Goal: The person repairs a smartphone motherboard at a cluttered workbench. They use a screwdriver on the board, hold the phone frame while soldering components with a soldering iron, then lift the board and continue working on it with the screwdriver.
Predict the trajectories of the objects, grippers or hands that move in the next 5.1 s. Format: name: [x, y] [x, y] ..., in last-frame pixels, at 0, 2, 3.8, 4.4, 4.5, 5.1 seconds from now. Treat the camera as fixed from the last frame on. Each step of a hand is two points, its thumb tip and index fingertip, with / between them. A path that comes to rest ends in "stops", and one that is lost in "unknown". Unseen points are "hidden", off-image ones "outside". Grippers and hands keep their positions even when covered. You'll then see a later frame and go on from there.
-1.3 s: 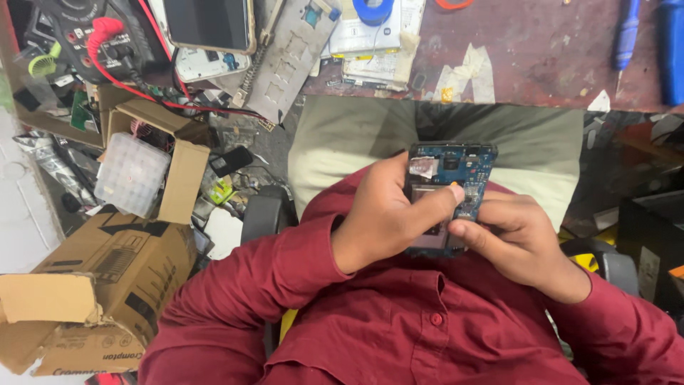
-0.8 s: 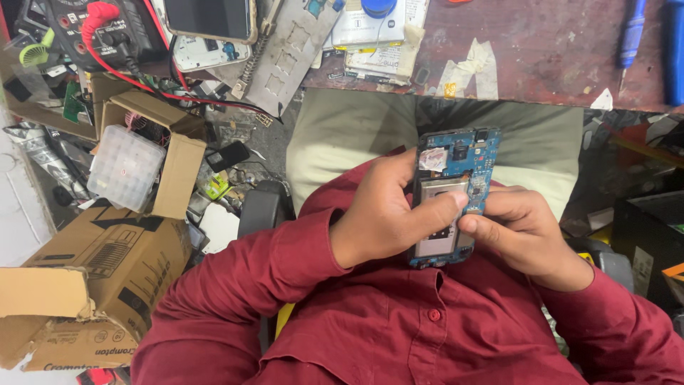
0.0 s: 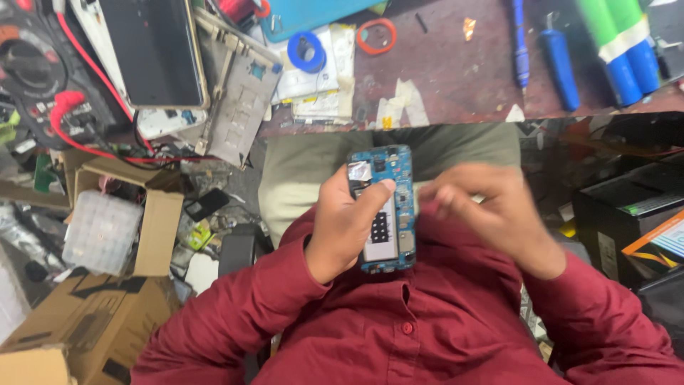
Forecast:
slim blue precision screwdriver: [520, 48] hidden outside [421, 197] [419, 201] [429, 218]
left hand: [389, 184]/[393, 174] [381, 184]/[373, 152] [385, 185]/[374, 144] [381, 196]/[375, 141] [380, 198]/[377, 144] [383, 212]/[379, 161]

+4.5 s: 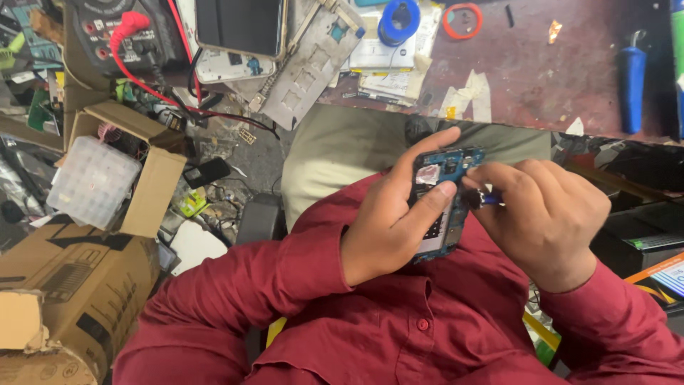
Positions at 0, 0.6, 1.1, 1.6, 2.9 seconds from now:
opened smartphone with blue motherboard: [442, 201] [451, 190] [451, 191] [446, 214] [445, 203]
slim blue precision screwdriver: [486, 198] [501, 217] [496, 222] [531, 194] [511, 279]
left hand: [447, 189]/[452, 134] [452, 203]/[462, 150] [453, 200]/[461, 150] [450, 193]/[463, 151] [459, 203]/[456, 175]
right hand: [475, 176]/[486, 176] [479, 180]/[497, 186] [481, 185]/[487, 187] [484, 184]/[501, 165] [482, 283]/[511, 261]

